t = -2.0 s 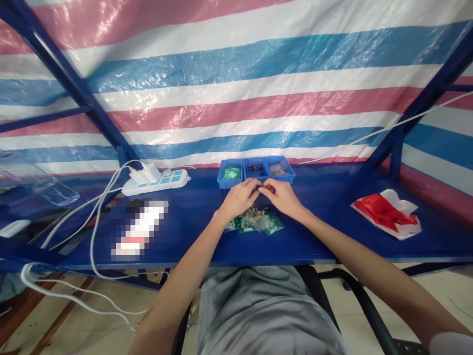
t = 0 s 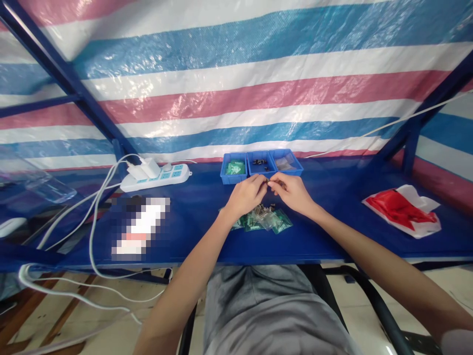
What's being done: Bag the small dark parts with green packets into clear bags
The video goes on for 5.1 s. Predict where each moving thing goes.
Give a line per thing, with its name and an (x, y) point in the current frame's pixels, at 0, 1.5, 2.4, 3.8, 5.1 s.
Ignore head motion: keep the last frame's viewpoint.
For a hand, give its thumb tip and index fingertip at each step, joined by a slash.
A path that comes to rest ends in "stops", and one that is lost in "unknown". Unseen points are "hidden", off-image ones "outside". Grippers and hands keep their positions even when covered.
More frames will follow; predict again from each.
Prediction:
small clear plastic bag: (265, 219) (265, 219) (266, 208) (266, 186) (266, 184)
left hand: (266, 184)/(267, 186) (252, 184)/(255, 183) (250, 192)/(259, 189) (263, 185)/(268, 181) (264, 185)/(266, 181)
right hand: (269, 184)/(270, 188) (262, 202)/(261, 200) (263, 198)/(265, 200) (268, 180)/(270, 187) (268, 179)/(269, 180)

